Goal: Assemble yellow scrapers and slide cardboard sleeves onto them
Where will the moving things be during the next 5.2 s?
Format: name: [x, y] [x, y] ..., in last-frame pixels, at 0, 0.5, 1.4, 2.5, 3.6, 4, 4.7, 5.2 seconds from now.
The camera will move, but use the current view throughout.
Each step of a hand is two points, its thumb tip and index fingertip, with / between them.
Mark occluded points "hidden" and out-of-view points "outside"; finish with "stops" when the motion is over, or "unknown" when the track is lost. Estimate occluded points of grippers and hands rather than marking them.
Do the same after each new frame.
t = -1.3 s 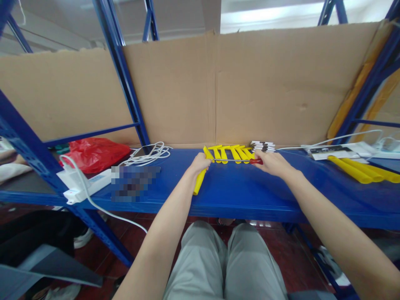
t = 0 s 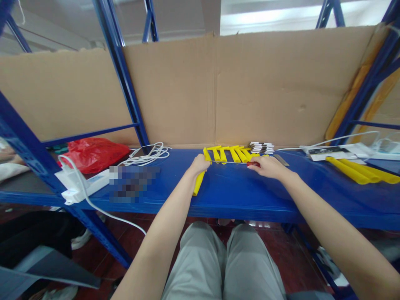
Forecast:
red-handled screwdriver: [248, 163] [247, 164] [246, 163] [247, 163] [247, 163] [247, 164] [247, 166] [263, 161]
right hand: [249, 165]/[250, 167] [248, 165]/[249, 165] [248, 165]/[249, 163] [249, 165]/[249, 162] [249, 164]/[249, 163] [248, 166]/[248, 165] [246, 169]/[246, 170] [262, 164]/[264, 164]

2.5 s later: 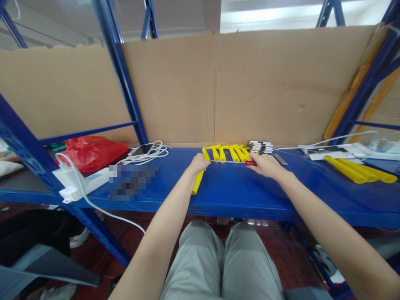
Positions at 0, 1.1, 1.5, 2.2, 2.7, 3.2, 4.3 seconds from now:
yellow plastic scraper: [199, 174] [200, 174] [200, 174] [200, 175] [201, 174] [200, 174] [202, 164]
red-handled screwdriver: [246, 163] [246, 162] [246, 163] [246, 165] [261, 160] [274, 163] [274, 164]
left hand: [205, 163]/[208, 166] [206, 163]/[209, 166] [206, 163]/[209, 166] [207, 163]/[209, 167] [205, 163]/[207, 166] [205, 163]/[208, 166] [213, 161]/[220, 155]
right hand: [247, 164]/[248, 161] [248, 163]/[247, 162] [247, 165]/[247, 164] [245, 168]/[245, 169] [260, 163]/[263, 163] [275, 165]/[274, 164] [279, 160]/[271, 161]

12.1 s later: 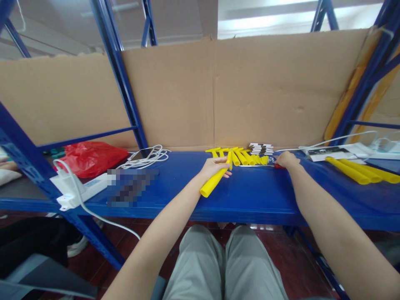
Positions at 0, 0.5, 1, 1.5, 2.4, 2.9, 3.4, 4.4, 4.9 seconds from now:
left hand: [231, 166]/[231, 158] [231, 167]/[231, 159] [230, 164]/[231, 157] [231, 164]/[233, 157] [230, 163]/[232, 156] [231, 163]/[233, 156] [230, 165]/[234, 159] [228, 158]/[229, 151] [224, 157]/[222, 149]

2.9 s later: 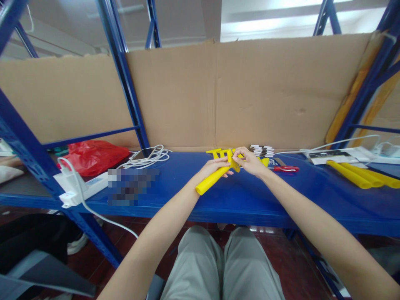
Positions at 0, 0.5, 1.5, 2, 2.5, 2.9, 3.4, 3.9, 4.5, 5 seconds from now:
red-handled screwdriver: [274, 168] [274, 168] [274, 168] [274, 168] [274, 167] [276, 170] [273, 166] [270, 166] [269, 166] [266, 165]
left hand: [231, 165]/[233, 158] [231, 166]/[234, 160] [229, 160]/[229, 152] [224, 158]/[223, 151] [226, 162]/[224, 156] [226, 163]/[225, 157] [226, 165]/[225, 158] [230, 166]/[228, 159] [229, 166]/[228, 159] [226, 164]/[226, 159]
right hand: [232, 157]/[235, 159] [231, 159]/[234, 157] [232, 161]/[233, 160] [267, 149]/[265, 149] [276, 167]/[277, 168] [275, 174]/[278, 174] [275, 171]/[276, 168] [272, 171]/[273, 167] [270, 171]/[271, 169] [266, 169]/[267, 170]

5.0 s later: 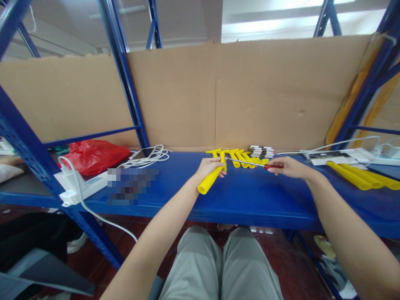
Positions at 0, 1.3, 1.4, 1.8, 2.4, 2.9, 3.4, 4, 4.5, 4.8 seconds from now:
left hand: [226, 165]/[226, 159] [220, 165]/[220, 158] stops
right hand: [266, 170]/[267, 171] [263, 164]/[261, 163] [262, 165]/[261, 163] [261, 165]/[260, 164] [259, 167]/[259, 163] [259, 165]/[258, 163] [261, 164]/[261, 163] stops

